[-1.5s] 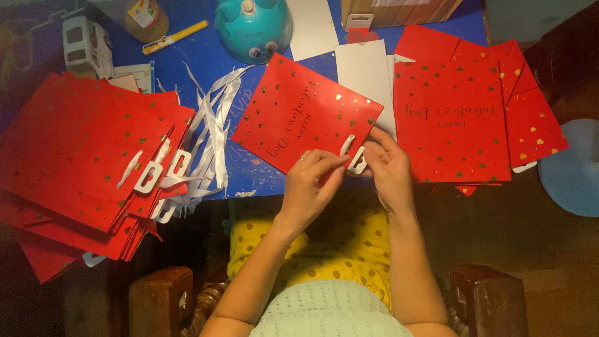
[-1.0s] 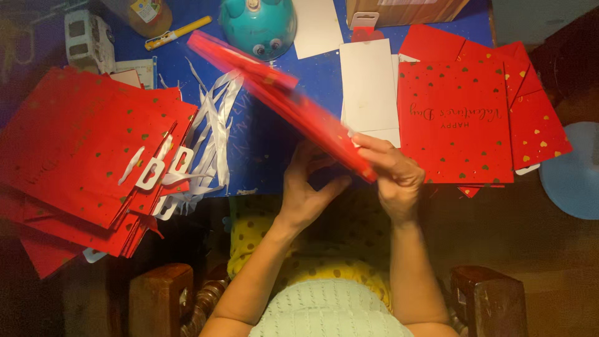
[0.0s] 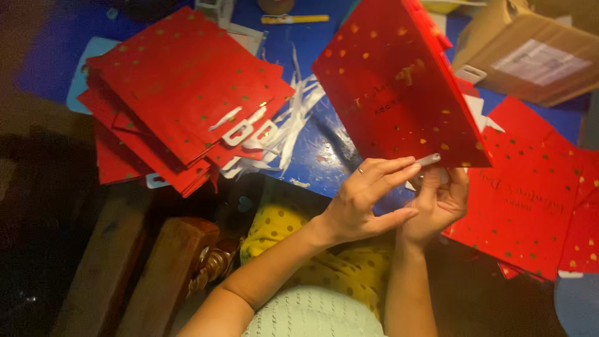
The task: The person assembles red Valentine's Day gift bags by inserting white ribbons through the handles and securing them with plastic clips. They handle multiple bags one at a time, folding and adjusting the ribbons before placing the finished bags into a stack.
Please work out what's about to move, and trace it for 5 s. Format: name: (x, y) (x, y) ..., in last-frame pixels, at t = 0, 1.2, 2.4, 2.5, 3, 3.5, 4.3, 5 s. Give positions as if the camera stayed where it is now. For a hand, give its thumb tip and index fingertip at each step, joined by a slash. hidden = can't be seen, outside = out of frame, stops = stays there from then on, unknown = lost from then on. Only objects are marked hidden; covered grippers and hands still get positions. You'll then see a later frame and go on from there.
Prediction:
red Valentine's gift bag: (398, 89) (204, 89) stops
red Valentine's gift bag: (519, 201) (519, 201) (519, 201) (519, 201) (519, 201) (524, 193) (526, 193) (501, 209)
left hand: (409, 210)/(412, 165) (265, 139)/(265, 125) (461, 186)/(473, 181) (478, 194)/(492, 188) (501, 226)/(529, 215) (486, 238)/(505, 224) (501, 215)/(499, 212) (453, 250)/(475, 250)
right hand: (432, 166)/(442, 153) (276, 150)/(266, 142) (459, 191)/(467, 180) (473, 198)/(484, 187) (520, 230)/(545, 218) (529, 239)/(553, 229) (552, 264)/(581, 261) (491, 213)/(493, 197)

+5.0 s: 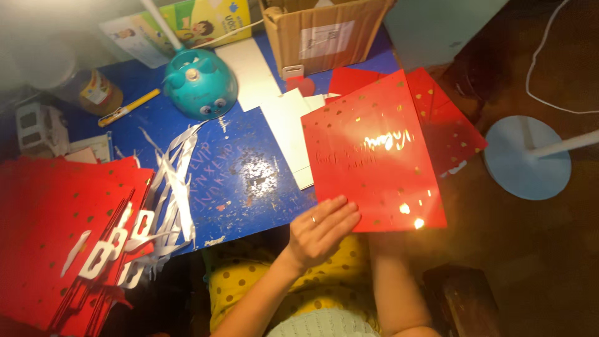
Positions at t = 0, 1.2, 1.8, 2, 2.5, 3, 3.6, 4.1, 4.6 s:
red Valentine's gift bag: (373, 157) (285, 174) (290, 177) (289, 177) (287, 176) (291, 178) (289, 178) (288, 176) (292, 172)
left hand: (345, 219)/(356, 209) (266, 198)/(261, 186) (276, 187)/(279, 161) (279, 191)/(281, 164) (274, 188)/(271, 169) (275, 188)/(269, 174) (272, 186)/(265, 173) (274, 185)/(258, 164) (261, 150)/(225, 120)
right hand: (372, 163)/(368, 150) (262, 179)/(267, 159) (270, 237)/(267, 213) (290, 256)/(284, 248) (276, 166)/(275, 162) (255, 123)/(257, 124) (204, 93)/(203, 84) (281, 172)/(278, 168) (290, 201)/(286, 185)

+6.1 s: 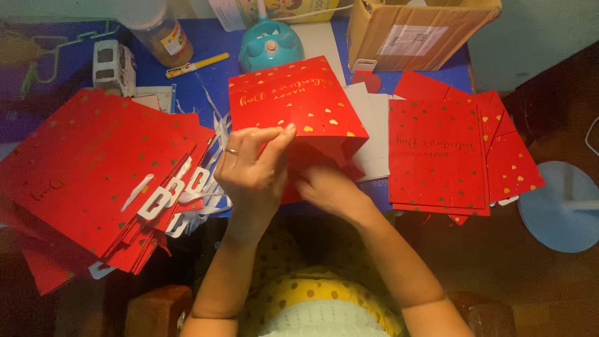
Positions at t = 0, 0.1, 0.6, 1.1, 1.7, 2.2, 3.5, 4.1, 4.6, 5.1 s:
red Valentine's gift bag: (295, 117) (286, 111) (275, 137) (275, 137) (275, 137) (275, 137) (275, 137) (280, 126) (313, 121) (338, 122)
white cardboard insert: (359, 108) (359, 108) (359, 108) (358, 125) (361, 123) (370, 118) (377, 138) (371, 148) (308, 144) hidden
left hand: (280, 150)/(292, 126) (275, 156)/(291, 128) (371, 183)/(362, 149) (358, 166)/(343, 130) (371, 175)/(358, 131) (381, 175)/(379, 132) (348, 181)/(348, 143) (250, 174)/(255, 161) (253, 91)/(259, 76) (293, 96)/(298, 85)
right hand: (292, 166)/(287, 167) (327, 172)/(318, 174) (350, 162)/(383, 124) (363, 153)/(379, 131) (367, 154)/(375, 138) (369, 162)/(378, 135) (379, 160)/(383, 141) (373, 159)/(376, 152) (369, 139)/(358, 128) (310, 101)/(310, 99)

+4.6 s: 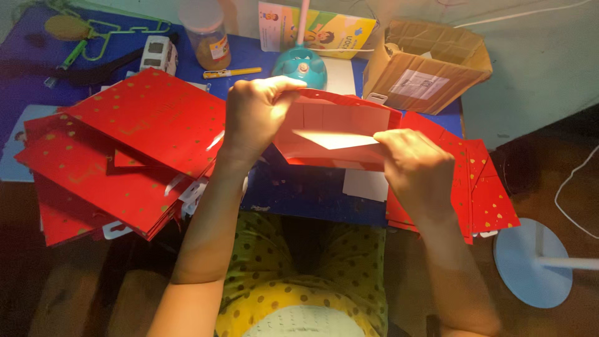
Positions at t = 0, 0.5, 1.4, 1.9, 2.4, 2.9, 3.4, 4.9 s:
red Valentine's gift bag: (154, 120) (154, 120) (154, 120) (154, 120) (154, 120) (154, 120) (154, 120) (175, 90)
red Valentine's gift bag: (335, 129) (351, 138) (339, 132) (328, 126) (332, 112) (329, 124) (339, 145) (329, 167)
stack of red gift bags: (122, 164) (122, 164) (122, 164) (122, 164) (122, 164) (122, 164) (122, 164) (149, 142)
left hand: (298, 91)/(305, 79) (328, 101)/(333, 93) (324, 154)/(330, 125) (315, 134)/(313, 100) (313, 119)/(290, 84) (313, 135)/(293, 70) (282, 131)/(306, 110) (160, 139)/(179, 115)
right hand: (385, 145)/(378, 134) (330, 117)/(330, 115) (292, 139)/(294, 119) (298, 127)/(302, 117) (365, 148)/(416, 91) (349, 139)/(357, 111) (362, 141)/(356, 119) (304, 178)/(291, 174)

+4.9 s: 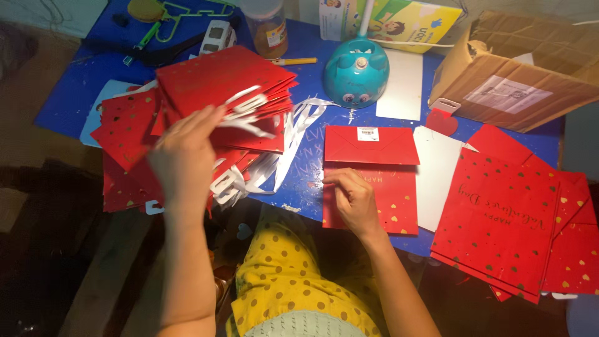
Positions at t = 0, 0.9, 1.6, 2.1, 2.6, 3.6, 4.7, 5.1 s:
red Valentine's gift bag: (223, 80) (161, 103) stops
red Valentine's gift bag: (371, 180) (367, 178) (368, 176) (368, 176) (370, 174) (362, 160) stops
white ribbon: hidden hidden (329, 170) (372, 200) (432, 249) (346, 225) (342, 225) (346, 220)
stack of red gift bags: (192, 131) (182, 141) stops
left hand: (199, 131)/(219, 109) (285, 185)/(285, 167) (329, 187)/(326, 179) (333, 215)/(333, 201) (343, 235)/(341, 227) (357, 188)/(357, 187) (364, 194)/(365, 192) (356, 189)/(358, 190)
right hand: (340, 187)/(326, 181) (334, 194)/(319, 188) (340, 181)/(327, 177) (422, 180)/(415, 179) (490, 211)/(483, 204) (369, 199)/(371, 198) (370, 202)/(376, 198) (371, 202)/(386, 182)

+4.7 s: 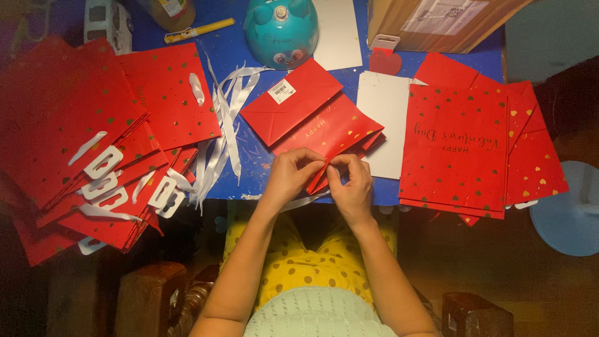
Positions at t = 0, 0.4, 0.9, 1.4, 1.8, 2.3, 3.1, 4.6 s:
red Valentine's gift bag: (312, 124) (312, 125) (325, 130) (327, 130) (324, 128) (322, 128) (321, 128) (325, 132)
white ribbon: (309, 198) (310, 193) (313, 148) (315, 142) (319, 158) (341, 182) (341, 195) (371, 152)
left hand: (323, 160)/(323, 157) (313, 159)/(315, 158) (267, 125)/(269, 124) (275, 114)/(278, 115) (318, 107)/(322, 108) (357, 141)/(359, 134) (359, 143)/(357, 141) (361, 171)/(355, 143)
right hand: (331, 167)/(335, 161) (331, 168)/(341, 143) (354, 171)/(345, 158) (350, 173)/(344, 155) (350, 172)/(355, 147) (370, 156)/(377, 143) (370, 147)/(371, 141) (435, 151)/(430, 145)

